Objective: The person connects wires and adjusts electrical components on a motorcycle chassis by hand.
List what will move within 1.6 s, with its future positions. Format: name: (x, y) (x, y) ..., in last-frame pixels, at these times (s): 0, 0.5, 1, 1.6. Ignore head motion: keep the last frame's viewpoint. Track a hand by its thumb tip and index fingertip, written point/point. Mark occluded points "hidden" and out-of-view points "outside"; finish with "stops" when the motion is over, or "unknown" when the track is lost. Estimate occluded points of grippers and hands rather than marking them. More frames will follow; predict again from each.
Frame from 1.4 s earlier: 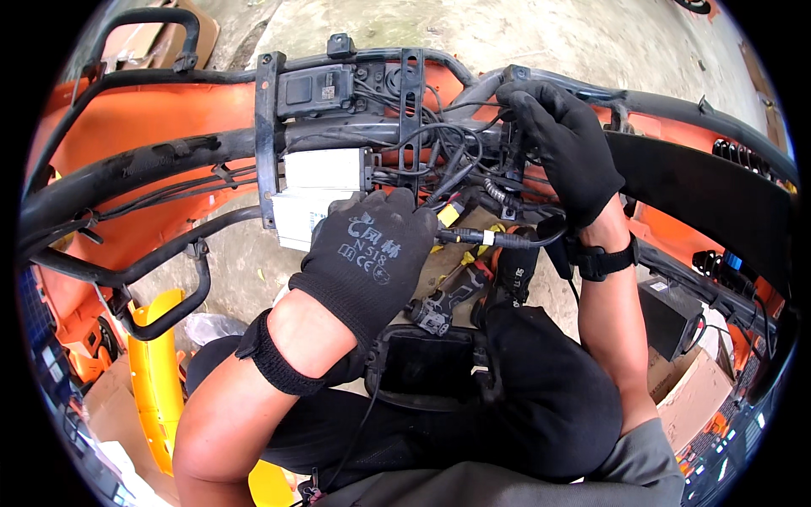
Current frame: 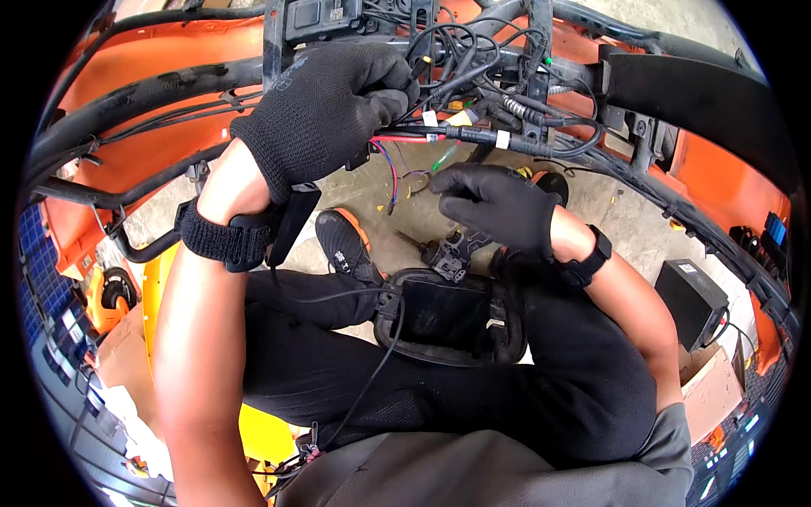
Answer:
black wiring harness with colored leads: (488, 138) (490, 115) (490, 147) (568, 183)
left hand: (393, 105)/(394, 97) (388, 95)/(391, 59) (341, 162)/(380, 108) (437, 238)/(436, 178)
right hand: (442, 211)/(434, 189) (480, 135)/(447, 123) (477, 164)/(452, 153) (485, 217)/(464, 181)

